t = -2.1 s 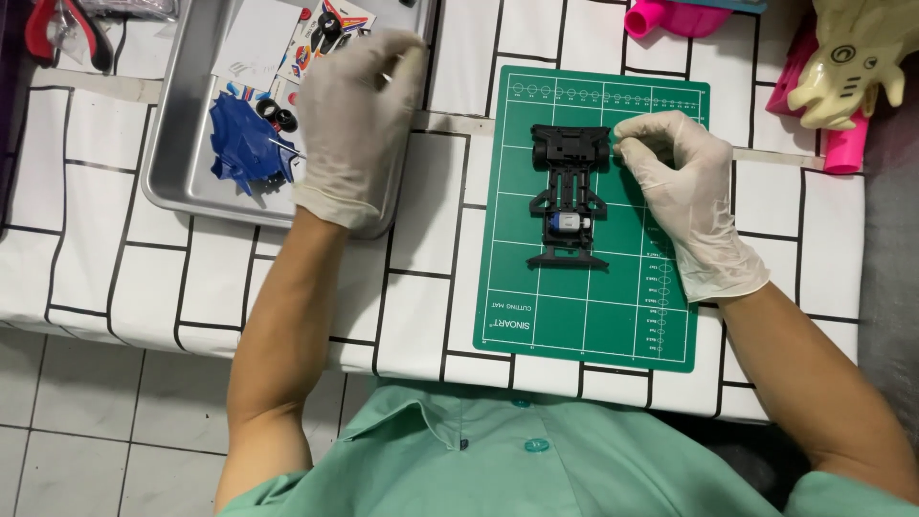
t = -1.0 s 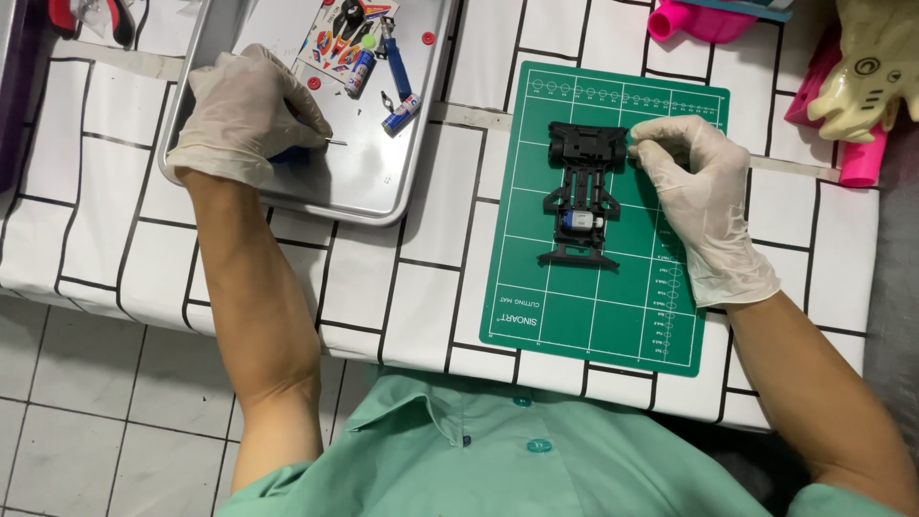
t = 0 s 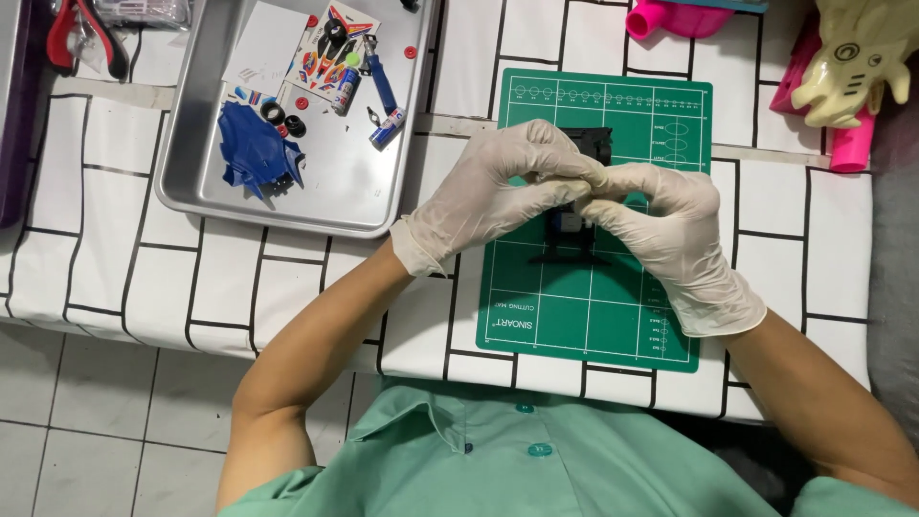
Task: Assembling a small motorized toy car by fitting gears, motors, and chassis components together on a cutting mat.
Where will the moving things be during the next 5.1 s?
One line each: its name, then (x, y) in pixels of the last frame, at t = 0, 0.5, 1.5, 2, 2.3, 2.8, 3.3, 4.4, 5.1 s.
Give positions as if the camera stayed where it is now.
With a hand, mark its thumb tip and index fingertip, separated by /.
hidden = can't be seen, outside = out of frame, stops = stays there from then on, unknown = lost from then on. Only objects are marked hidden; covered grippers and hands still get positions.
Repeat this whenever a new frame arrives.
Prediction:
thin metal axle: (546, 133) (625, 142) (609, 167) (595, 181) (594, 185) (594, 182) (597, 187) hidden hidden
black wheel hub: (294, 126) (381, 142) (593, 182) (585, 175) (587, 181) (585, 178) (585, 185) stops
left hand: (586, 186)/(603, 168) (319, 118)/(310, 81) (588, 200)/(599, 164) (584, 188)/(593, 155) (588, 196)/(600, 165) (585, 192)/(596, 159) (585, 194)/(598, 167) (586, 199)/(594, 171) (589, 202)/(601, 173)
right hand: (577, 203)/(585, 178) (636, 151)/(623, 146) (622, 167)/(611, 166) (610, 183)/(600, 180) (610, 187)/(596, 186) (608, 184)/(598, 186) (606, 194)/(592, 203) (629, 190)/(592, 183) (598, 198)/(592, 212)

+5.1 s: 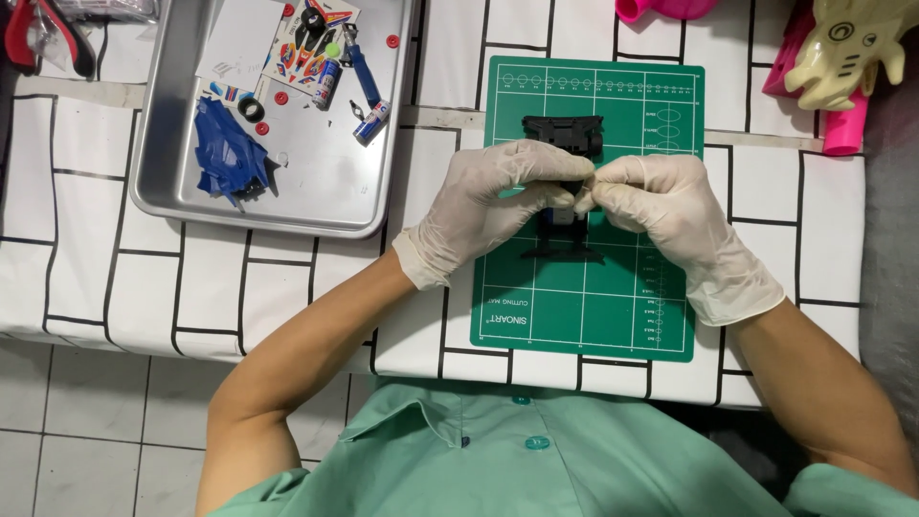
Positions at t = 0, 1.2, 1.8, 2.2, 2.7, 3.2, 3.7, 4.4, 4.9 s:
black wheel hub: (577, 185) (579, 182) (579, 190) (580, 188) (578, 186) (598, 164) (605, 160) (600, 183) (599, 187)
black rubber tire: (251, 109) (251, 109) (251, 109) (251, 109) (251, 109) hidden hidden (571, 172) (592, 189)
left hand: (581, 193)/(593, 164) (586, 195)/(590, 159) (581, 197)/(587, 174) (582, 198)/(590, 174) (576, 193)/(591, 169) (281, 78)/(253, 37) (265, 110)/(257, 93) (569, 179)/(598, 145) (589, 206)/(606, 160)
right hand: (590, 189)/(584, 203) (604, 172)/(581, 180) (587, 185)/(580, 192) (587, 182)/(583, 186) (592, 181)/(583, 187) (609, 163)/(611, 173) (615, 157)/(615, 169) (627, 165)/(610, 184) (612, 179)/(606, 196)

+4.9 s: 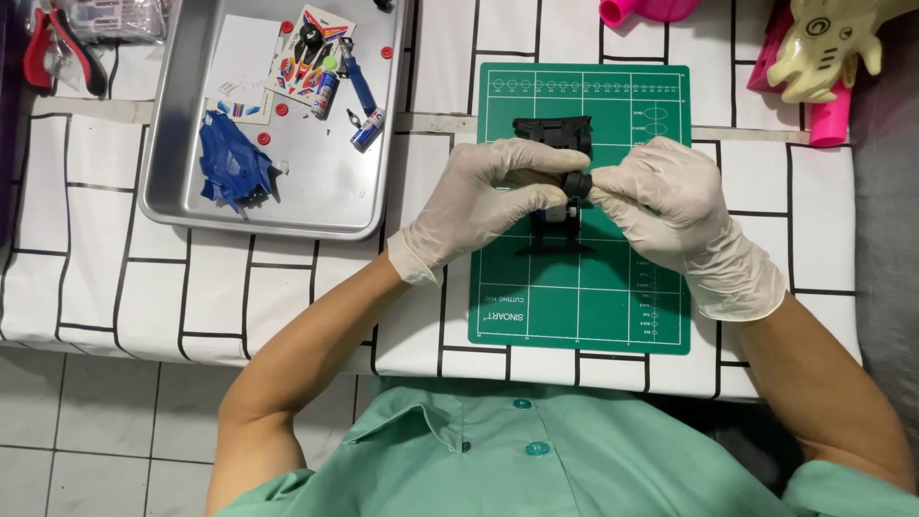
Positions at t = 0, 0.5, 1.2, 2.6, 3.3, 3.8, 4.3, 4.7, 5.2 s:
thin metal axle: hidden hidden hidden hidden hidden (605, 151) (625, 145) (652, 110) (619, 123)
black wheel hub: (583, 184) (578, 186) (576, 191) (571, 191) (568, 189) (554, 159) (590, 181) (638, 150) (623, 155)
black rubber tire: (574, 184) (571, 185) (570, 190) (567, 190) (564, 188) (549, 159) (587, 182) (634, 153) (620, 158)
left hand: (573, 201)/(586, 156) (573, 199)/(579, 158) (576, 201)/(579, 161) (574, 200)/(568, 172) (568, 200)/(568, 163) (561, 168)/(567, 130) (580, 199)/(587, 163) (379, 22)/(390, 13) (330, 67)/(320, 45)
right hand: (596, 176)/(590, 192) (589, 181)/(583, 192) (586, 184)/(582, 200) (583, 179)/(578, 196) (581, 182)/(572, 199) (582, 177)/(588, 145) (590, 162)/(595, 155) (641, 127)/(628, 123) (618, 131)/(612, 124)

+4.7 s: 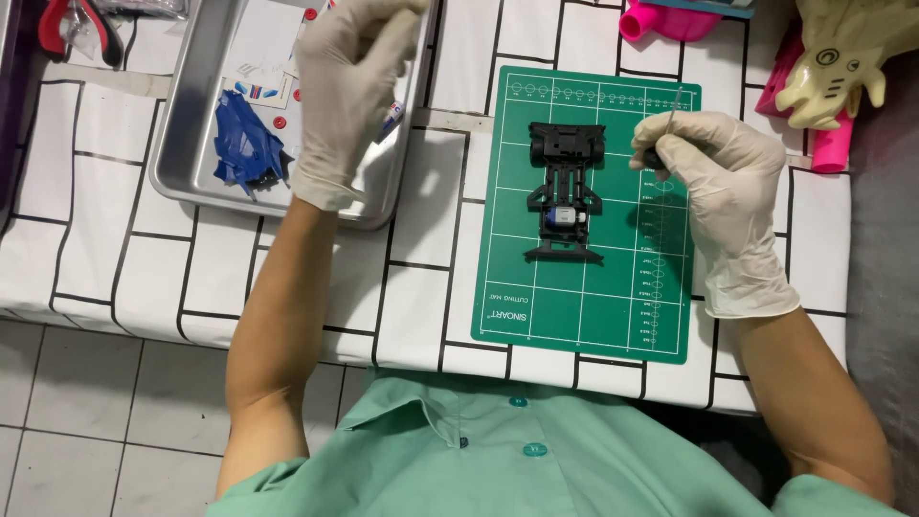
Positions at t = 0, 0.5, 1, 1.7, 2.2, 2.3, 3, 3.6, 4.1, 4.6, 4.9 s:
black toy car chassis with motor: (566, 192) (566, 192) (566, 192) (566, 192) (566, 192) (566, 192) (566, 192) (566, 192) (566, 193) (581, 172) (589, 161)
thin metal axle: (671, 121) (635, 132) (624, 125) (625, 144) (631, 217) (629, 216) (619, 225) (608, 231) (597, 235) (605, 218) (611, 213)
left hand: (414, 13)/(426, 5) (352, 56)/(344, 34) (325, 78)/(345, 72) (357, 49)/(372, 48) (586, 211)/(604, 199) (593, 212)/(601, 214) (584, 213)/(595, 218) (572, 223)/(591, 226) (568, 229)/(553, 143) (586, 206)/(535, 91) (590, 190)/(589, 162)
right hand: (658, 137)/(647, 131) (633, 140)/(628, 132) (629, 140)/(624, 126) (633, 149)/(624, 141) (651, 219)/(641, 213) (654, 218)/(639, 211) (634, 227)/(625, 221) (627, 229)/(617, 222) (621, 231)/(610, 230) (627, 220)/(619, 212) (631, 215)/(624, 205)

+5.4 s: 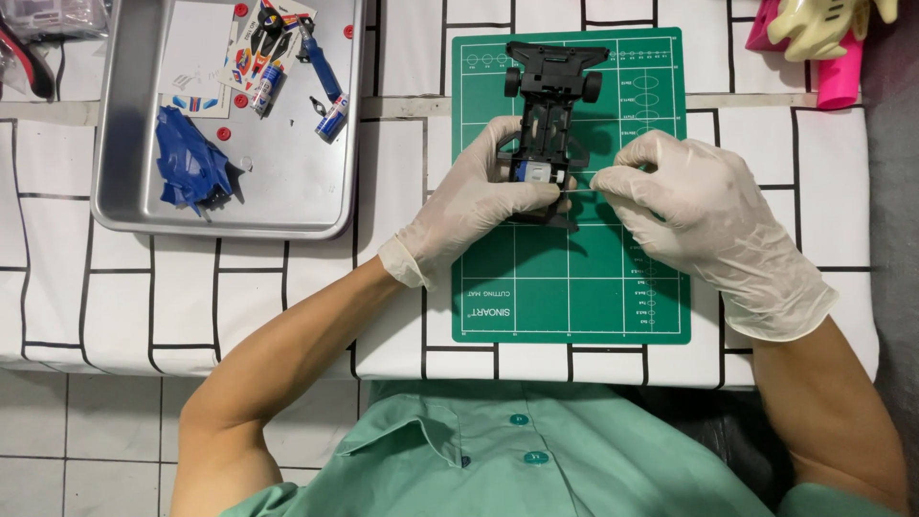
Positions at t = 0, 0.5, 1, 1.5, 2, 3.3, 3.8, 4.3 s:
black toy car chassis with motor: (546, 136) (548, 129) (554, 134) (556, 146) (544, 133) (536, 141) (537, 143) (519, 149)
thin metal axle: (583, 191) (580, 184) (571, 191) (567, 201) (563, 191) (568, 192) stops
right hand: (613, 183)/(600, 179) (612, 181)/(594, 180) (591, 188)/(578, 199) (583, 197)/(566, 199) (581, 188)/(566, 191) (584, 184)/(570, 187) (588, 189)/(571, 192) (580, 197)/(577, 191)

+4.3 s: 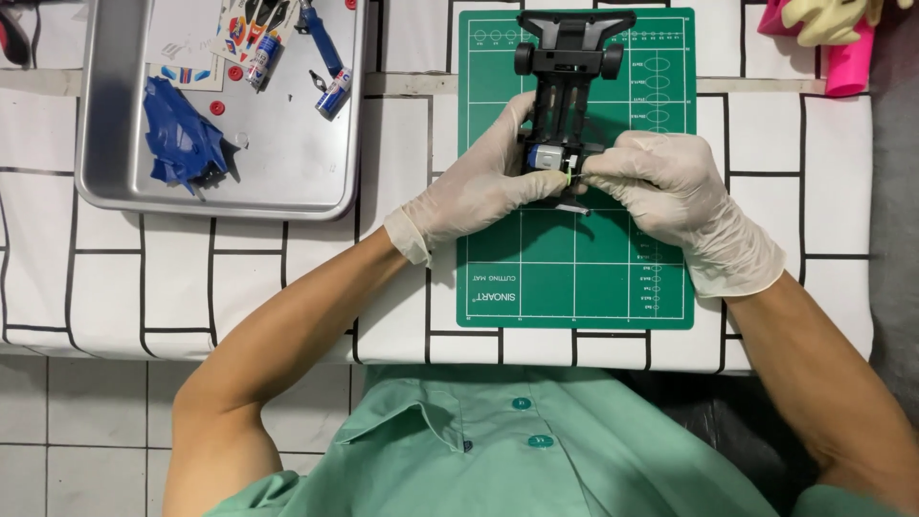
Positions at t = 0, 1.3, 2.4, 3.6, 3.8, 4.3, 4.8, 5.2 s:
black toy car chassis with motor: (561, 112) (544, 90) (543, 92) (556, 98) stops
thin metal axle: (577, 177) (592, 146) (580, 152) (581, 158) (581, 159) (580, 159) (579, 162) (549, 163)
black wheel hub: hidden (631, 142) (610, 151) (604, 158) (604, 159) (603, 158) (601, 162) (590, 161)
black rubber tire: hidden (632, 142) (610, 151) (605, 158) (605, 158) (603, 158) (601, 162) (591, 160)
small green gear: (570, 174) (565, 142) (562, 147) (571, 156) (571, 156) hidden hidden hidden
left hand: (568, 177)/(570, 98) (565, 152)/(545, 80) (562, 153)/(544, 87) (567, 162)/(537, 83) (566, 164)/(537, 83) (569, 166)/(542, 90) stops
right hand: (588, 178)/(585, 172) (608, 158)/(605, 130) (592, 171)/(607, 136) (597, 177)/(613, 139) (599, 181)/(616, 139) (594, 178)/(613, 141) (595, 180)/(606, 145) (588, 178)/(599, 140)

